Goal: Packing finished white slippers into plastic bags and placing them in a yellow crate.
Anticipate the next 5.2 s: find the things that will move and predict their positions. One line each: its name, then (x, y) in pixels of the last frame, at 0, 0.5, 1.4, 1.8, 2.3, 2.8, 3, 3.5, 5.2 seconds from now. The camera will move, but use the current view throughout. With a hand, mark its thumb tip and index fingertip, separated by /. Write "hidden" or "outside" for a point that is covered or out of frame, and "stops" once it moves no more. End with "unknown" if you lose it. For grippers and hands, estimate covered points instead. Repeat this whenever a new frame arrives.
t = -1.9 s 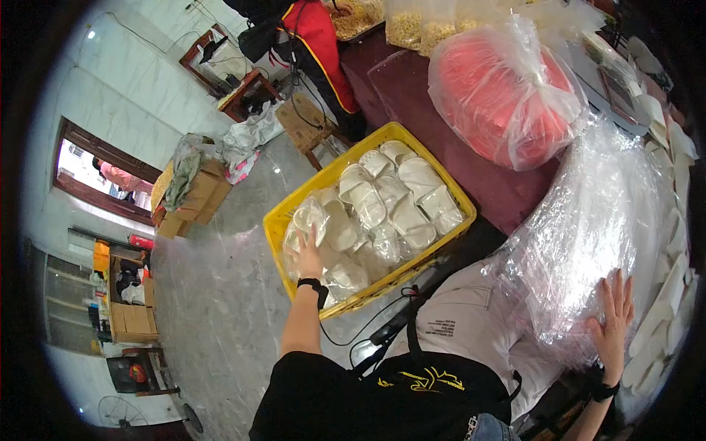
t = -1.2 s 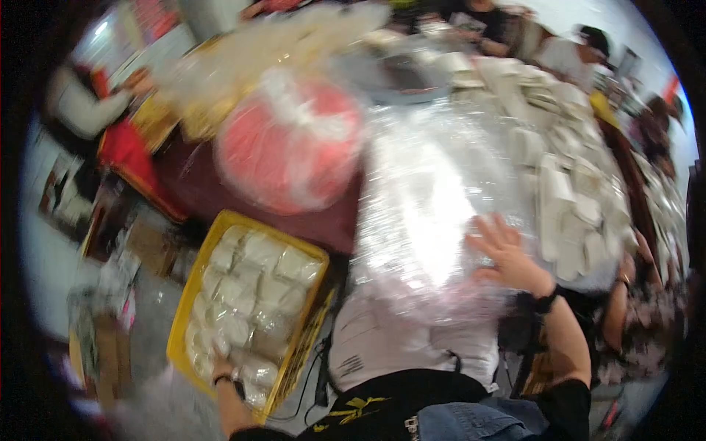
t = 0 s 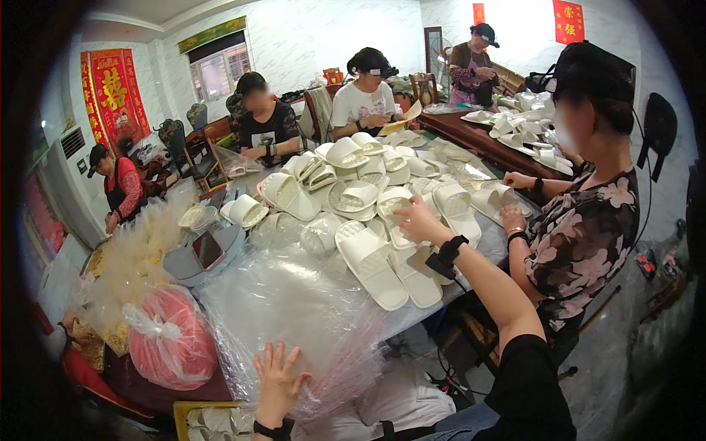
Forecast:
pair of white slippers: (384, 240) (376, 243) (398, 197) (387, 250) (356, 248) (333, 309) (335, 305) (352, 286) (308, 301)
left hand: (308, 376)/(296, 351) (308, 377)/(298, 353) (317, 379)/(303, 353) (318, 373)/(301, 347) (306, 370)/(300, 351) (312, 381)/(314, 379) (311, 381)/(310, 381) (312, 378)/(296, 349) (341, 380)/(351, 346)
right hand: (398, 226)/(393, 217) (381, 221)/(371, 214) (396, 213)/(393, 179) (389, 251)/(378, 223) (376, 247)/(353, 227) (356, 301)/(338, 295) (364, 306)/(359, 309) (383, 301)/(363, 290) (325, 312)/(324, 303)

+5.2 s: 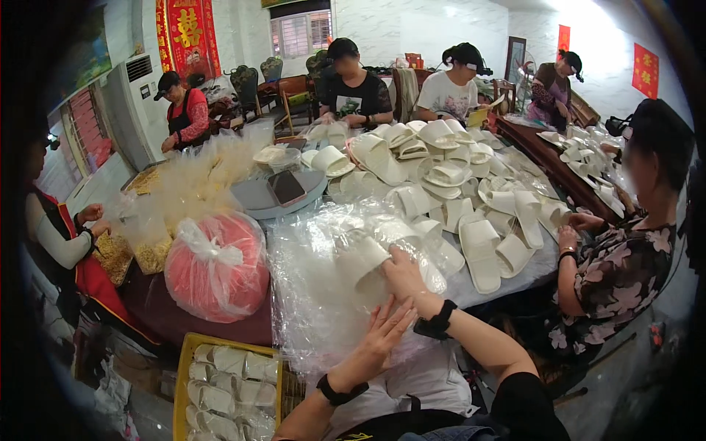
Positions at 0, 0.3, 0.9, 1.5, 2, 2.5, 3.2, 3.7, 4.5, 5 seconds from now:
pair of white slippers: (377, 259) (358, 247) (352, 260) (352, 260) (352, 260) (352, 266) (355, 262) (338, 266) (155, 355) (229, 409)
clear plastic bag: (351, 276) (337, 267) (344, 270) (358, 276) (357, 276) (351, 271) (351, 265) (344, 270) (147, 363) (235, 410)
left hand: (387, 343)/(415, 310) (376, 349)/(398, 317) (357, 351)/(374, 316) (334, 343)/(342, 335) (324, 328)/(329, 322) (308, 319)/(306, 310) (364, 333)/(363, 293) (332, 321)/(334, 292) (154, 411)/(145, 405) (275, 420)/(248, 410)
right hand: (385, 275)/(385, 267) (364, 263)/(365, 255) (417, 316)/(405, 294) (446, 301)/(421, 291) (437, 317)/(420, 295) (417, 286)/(420, 288) (399, 269)/(400, 271) (386, 299)/(377, 275) (401, 296)/(393, 276) unknown

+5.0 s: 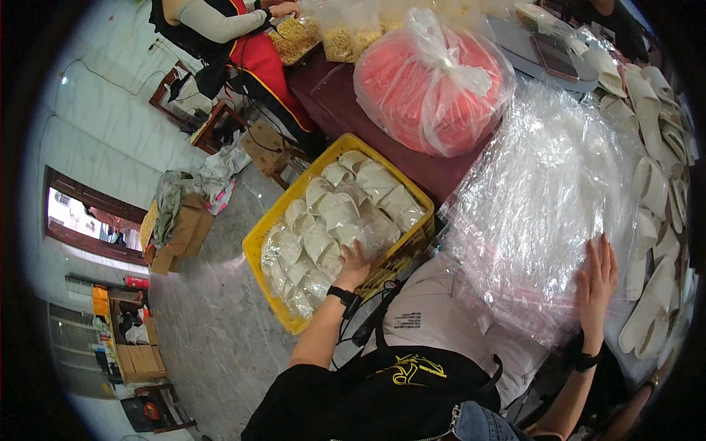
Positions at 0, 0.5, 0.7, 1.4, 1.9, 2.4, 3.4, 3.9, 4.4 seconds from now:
pair of white slippers: (340, 226) (343, 220) (342, 222) (355, 225) stops
clear plastic bag: (344, 229) (350, 228) (349, 231) (358, 232) stops
pair of white slippers: hidden hidden hidden hidden hidden hidden (681, 253) hidden (633, 284)
left hand: (371, 262)/(357, 237) (353, 267)/(361, 217) (354, 264)/(361, 217) (368, 217)/(369, 200) (509, 272)/(542, 241) (511, 262)/(542, 234) (508, 270)/(531, 240) (517, 281)/(548, 249) (541, 241)/(548, 227)

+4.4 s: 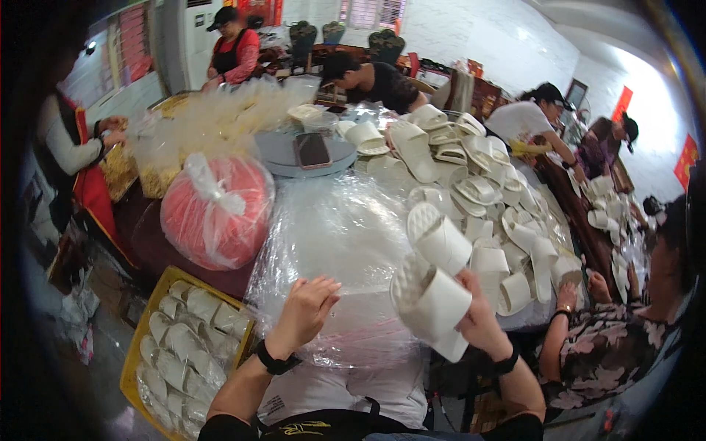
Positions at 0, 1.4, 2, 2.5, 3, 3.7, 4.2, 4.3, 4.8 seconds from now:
pair of white slippers: (432, 281) (383, 268) (378, 254) (376, 255) (376, 255) (376, 262) (371, 275) (368, 278) (295, 301)
clear plastic bag: (336, 265) (353, 264) (354, 261) (361, 267) (358, 273) (358, 267) (357, 280) (360, 284) (310, 306)
left hand: (335, 299)/(337, 286) (359, 349)/(376, 316) (338, 345)/(364, 321) (315, 324)/(348, 312) (308, 321)/(317, 318) (311, 308)/(330, 278) (365, 332)/(380, 289) (368, 321)/(385, 283) (272, 359)/(272, 332)
right hand: (450, 312)/(439, 290) (387, 320)/(383, 287) (362, 300)/(360, 278) (461, 313)/(448, 292) (431, 329)/(421, 308) (424, 307)/(431, 299) (421, 315)/(420, 309) (419, 323)/(418, 314) (409, 306)/(396, 282)

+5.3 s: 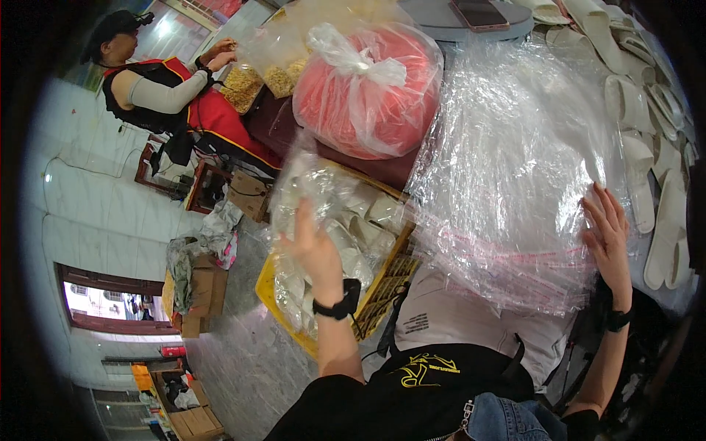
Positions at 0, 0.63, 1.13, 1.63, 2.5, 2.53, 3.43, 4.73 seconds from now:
pair of white slippers: (312, 198) (365, 213) (373, 214) (358, 212) hidden hidden hidden hidden
clear plastic bag: (309, 196) (371, 219) (379, 222) (363, 219) hidden hidden hidden hidden
pair of white slippers: hidden hidden hidden (677, 222) (677, 222) (677, 222) (688, 211) (667, 207)
left hand: (321, 223)/(310, 201) (386, 233)/(379, 204) (389, 253)/(373, 209) (359, 230)/(351, 207) (499, 253)/(520, 213) (500, 252)/(520, 212) unknown
right hand: (585, 234)/(587, 202) (591, 240)/(593, 207) (603, 238)/(599, 209) (575, 227)/(574, 195) unknown

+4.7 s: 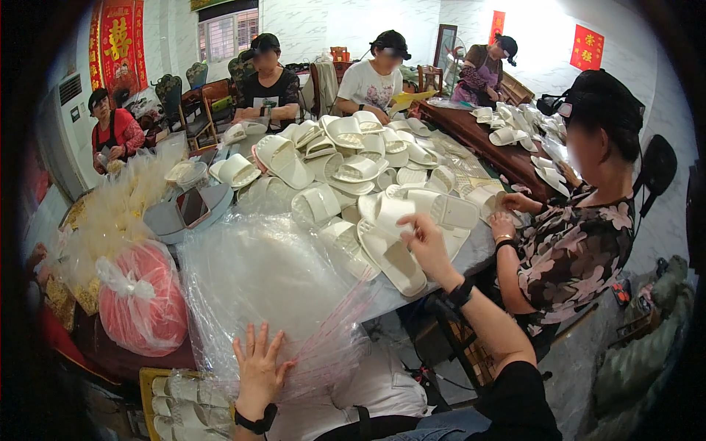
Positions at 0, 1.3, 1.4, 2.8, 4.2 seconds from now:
pair of white slippers: (393, 237) (397, 245) (396, 244) (309, 276) (308, 309)
left hand: (291, 366)/(280, 335) (296, 367)/(283, 339) (296, 367)/(283, 338) (281, 363)/(270, 332) (266, 356)/(265, 330)
right hand: (406, 235)/(402, 223) (405, 241)/(402, 230) (405, 243)/(402, 233) (312, 288)/(309, 287) (326, 328)/(310, 309)

